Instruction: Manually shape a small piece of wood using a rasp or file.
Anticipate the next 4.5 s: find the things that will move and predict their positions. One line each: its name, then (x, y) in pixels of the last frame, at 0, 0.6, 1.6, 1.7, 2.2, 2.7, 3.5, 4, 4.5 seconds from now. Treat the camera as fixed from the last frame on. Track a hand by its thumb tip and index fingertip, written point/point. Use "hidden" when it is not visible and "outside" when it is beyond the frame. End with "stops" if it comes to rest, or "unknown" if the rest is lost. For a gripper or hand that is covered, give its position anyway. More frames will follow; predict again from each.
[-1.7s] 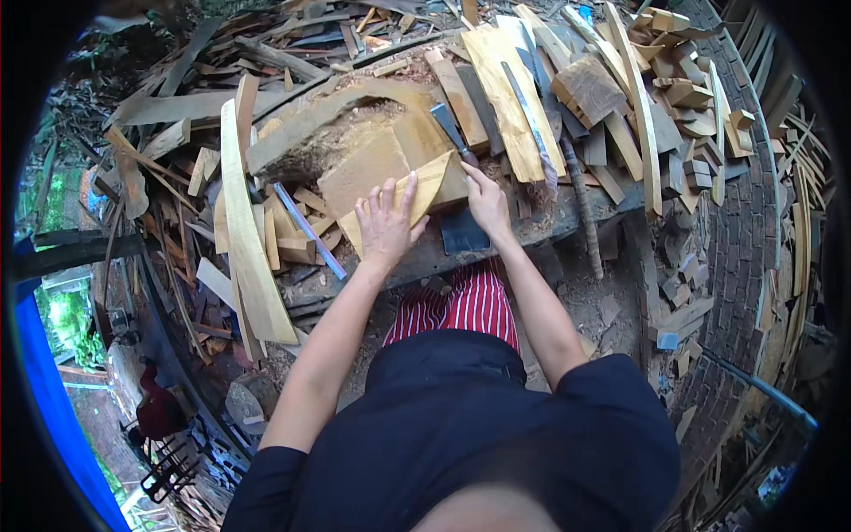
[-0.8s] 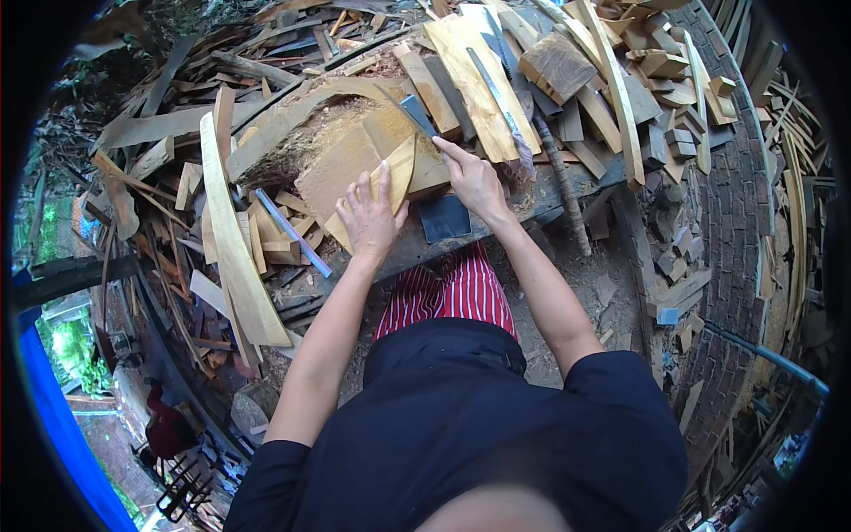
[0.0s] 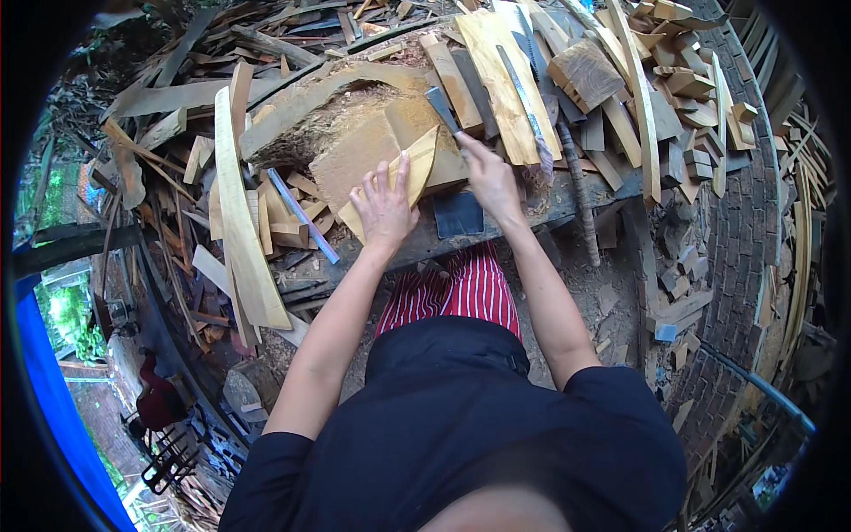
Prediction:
small curved pointed wood piece: (391, 186) (397, 175) (389, 175) (392, 174) (394, 181) (393, 181) (385, 156) (377, 159) (374, 158)
metal file with wooden handle: (449, 126) (448, 125) (418, 126) (414, 124) (414, 132) (416, 116) (474, 155) (498, 175) (486, 141)
left hand: (414, 210)/(406, 155) (416, 204)/(399, 146) (403, 187)/(393, 163) (404, 183)/(395, 163) (406, 189)/(399, 172) (407, 185)/(398, 168) (402, 186)/(381, 136) (380, 199)/(327, 176) (375, 204)/(325, 177)
right hand: (470, 151)/(464, 134) (460, 147)/(455, 129) (444, 164)/(433, 146) (444, 158)/(435, 141) (445, 170)/(437, 152) (448, 152)/(443, 135) (496, 189)/(491, 176) (516, 211)/(514, 195) (507, 173)/(504, 156)

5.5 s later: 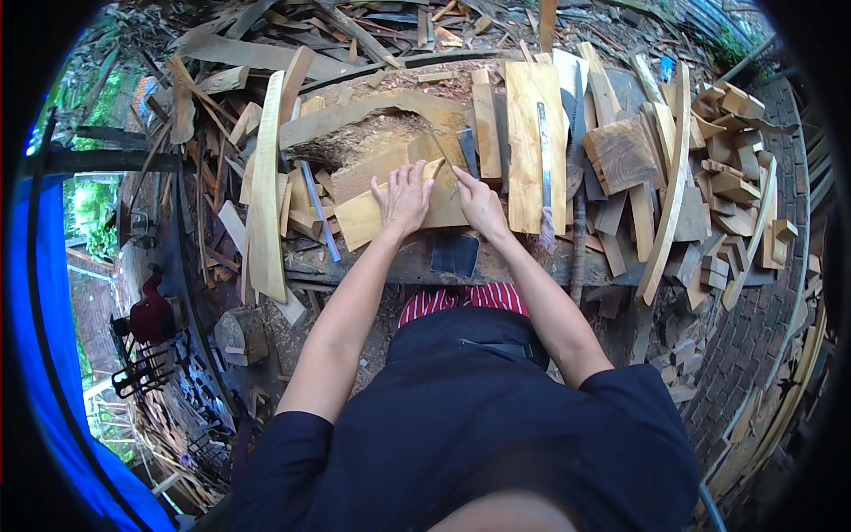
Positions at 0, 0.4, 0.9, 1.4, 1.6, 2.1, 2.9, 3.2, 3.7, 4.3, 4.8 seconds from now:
metal file with wooden handle: (443, 152) (446, 162) (469, 162) (446, 142) (452, 137) (454, 152) (453, 143) (455, 152) (444, 154) (465, 165) (453, 143)
right hand: (460, 183)/(455, 168) (462, 192)/(458, 179) (474, 192)/(479, 171) (451, 196)/(455, 174) (452, 176)/(458, 162) (462, 185)/(463, 170) (465, 188)/(466, 173) (464, 185)/(465, 171) (457, 185)/(458, 168) (468, 196)/(470, 181) (466, 183)/(466, 165)

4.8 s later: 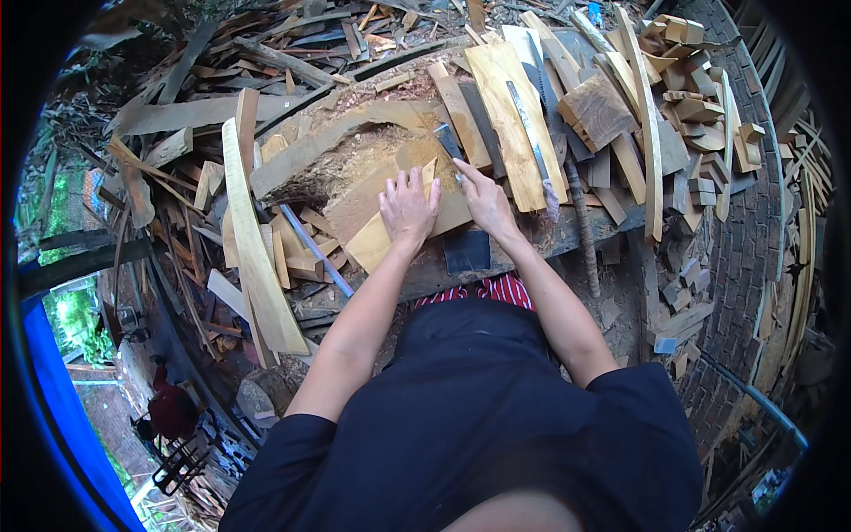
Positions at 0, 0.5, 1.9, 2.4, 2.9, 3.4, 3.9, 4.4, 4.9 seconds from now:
metal file with wooden handle: (439, 142) (442, 153) (449, 150) (441, 152) (448, 160) (444, 160) (449, 156) (458, 157) (455, 161)

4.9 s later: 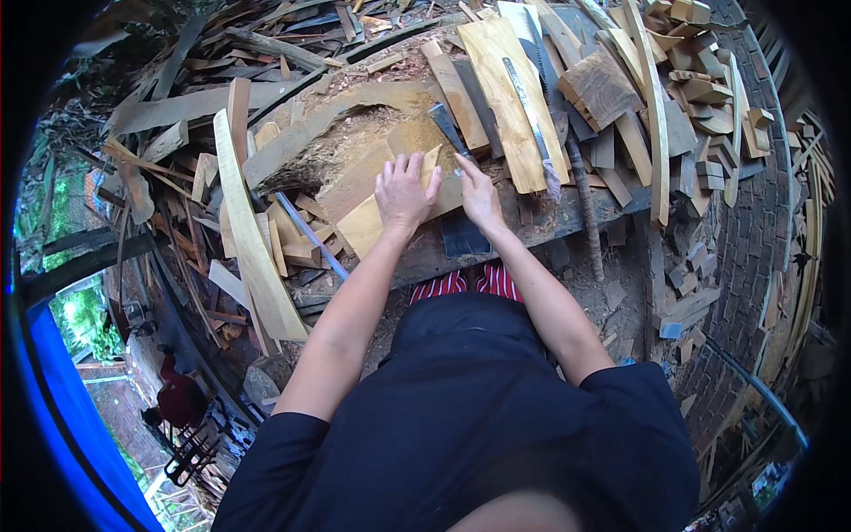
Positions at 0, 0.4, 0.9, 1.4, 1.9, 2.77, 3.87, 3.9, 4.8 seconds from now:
small curved pointed wood piece: (388, 202) (391, 201) (393, 197) (406, 214) (402, 210) (406, 206) (419, 207) (417, 202) (416, 199)
metal file with wooden handle: (448, 142) (447, 139) (468, 149) (411, 156) (417, 141) (416, 147) (442, 143) (436, 137) (442, 132)
left hand: (437, 171)/(418, 156) (440, 172)/(419, 153) (403, 234)/(386, 181) (415, 246)/(397, 197) (411, 233)/(394, 186) (418, 231)/(398, 187) (427, 237)/(411, 188) (426, 236)/(410, 188) (423, 228)/(400, 182)
right hand: (462, 169)/(457, 152) (465, 172)/(460, 152) (491, 173)/(486, 154) (446, 199)/(430, 177) (447, 189)/(435, 166) (450, 194)/(436, 173) (472, 176)/(460, 158) (470, 176)/(458, 158) (463, 166)/(451, 151)

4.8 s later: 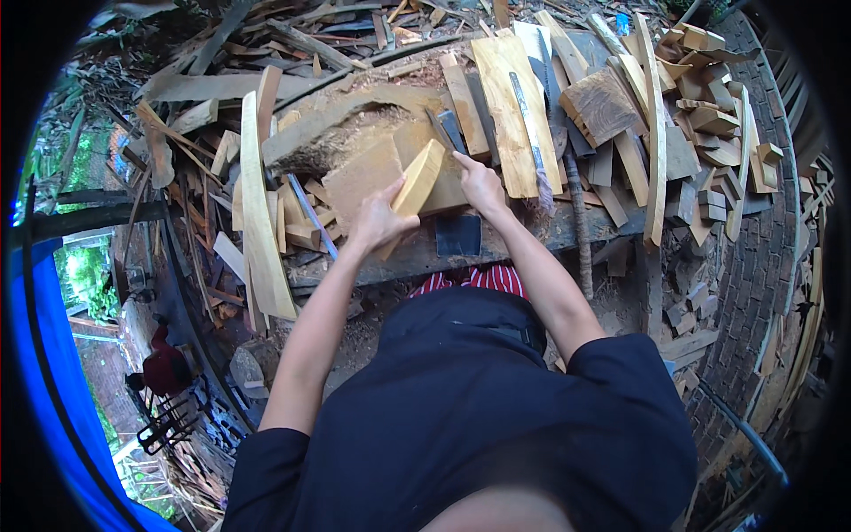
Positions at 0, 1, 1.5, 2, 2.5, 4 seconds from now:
small curved pointed wood piece: (411, 194) (390, 207) (391, 194) (387, 184) (385, 185) (387, 200)
metal file with wooden handle: (443, 136) (394, 97) (419, 70) (441, 134) (389, 140) (372, 159)
left hand: (414, 221)/(399, 177) (388, 254)/(379, 192) (390, 242)/(379, 186) (383, 211)/(376, 180) (384, 213)/(370, 194) (397, 220)/(378, 194)
right hand: (459, 169)/(450, 155) (412, 138)/(419, 149) (453, 102)/(442, 131) (457, 156)/(452, 143) (424, 166)/(413, 154) (421, 183)/(404, 166)

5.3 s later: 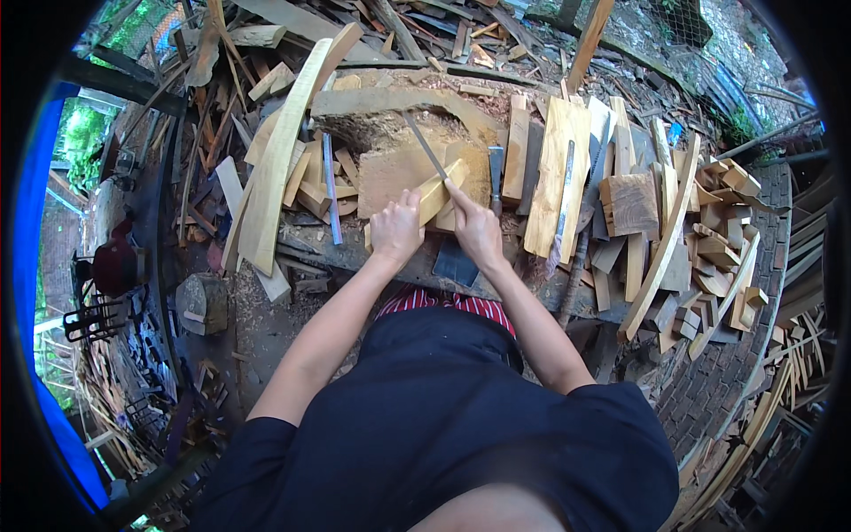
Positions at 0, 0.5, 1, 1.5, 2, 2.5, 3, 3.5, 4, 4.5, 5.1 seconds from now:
small curved pointed wood piece: (424, 201) (421, 187) (418, 186) (419, 187) (421, 185) (417, 184) (425, 197) (403, 214) (414, 187) (408, 178) (415, 179)
metal file with wooden handle: (428, 150) (448, 150) (444, 148) (460, 142) (444, 148) (457, 157) (481, 175) (503, 202) (485, 159) (431, 135) (453, 138)
left hand: (418, 226)/(413, 195) (413, 208)/(404, 177) (413, 208)/(405, 176) (415, 207)/(407, 178) (418, 204)/(409, 176) (416, 206)/(407, 176) (414, 220)/(414, 189) (406, 194)/(426, 170) (415, 201)/(411, 152) (423, 178)/(422, 164) (434, 174)/(435, 164)
right hand: (460, 199)/(451, 178) (468, 196)/(465, 175) (463, 204)/(461, 178) (464, 193)/(463, 169) (464, 199)/(461, 176) (471, 204)/(470, 183) (488, 198)/(497, 185) (512, 221)/(511, 212) (495, 208)/(498, 188) (460, 182)/(456, 161) (471, 186)/(469, 167)

